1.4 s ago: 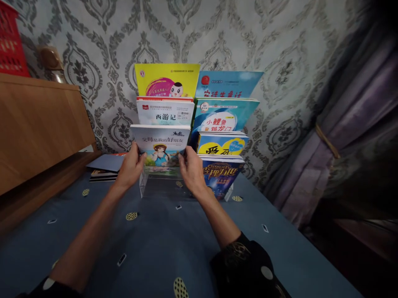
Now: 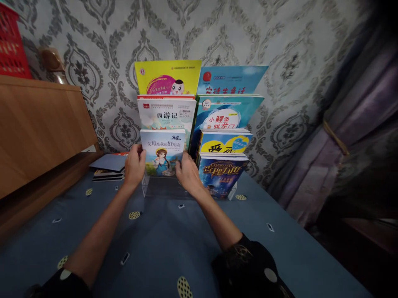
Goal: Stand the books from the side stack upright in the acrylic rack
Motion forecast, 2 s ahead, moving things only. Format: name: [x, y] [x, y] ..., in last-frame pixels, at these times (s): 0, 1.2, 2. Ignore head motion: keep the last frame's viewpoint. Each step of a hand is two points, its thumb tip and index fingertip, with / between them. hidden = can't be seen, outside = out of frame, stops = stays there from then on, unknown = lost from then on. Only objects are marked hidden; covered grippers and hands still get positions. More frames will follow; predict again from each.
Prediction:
right hand: [179, 161]/[177, 155] [179, 162]/[180, 146] [180, 162]/[179, 149]

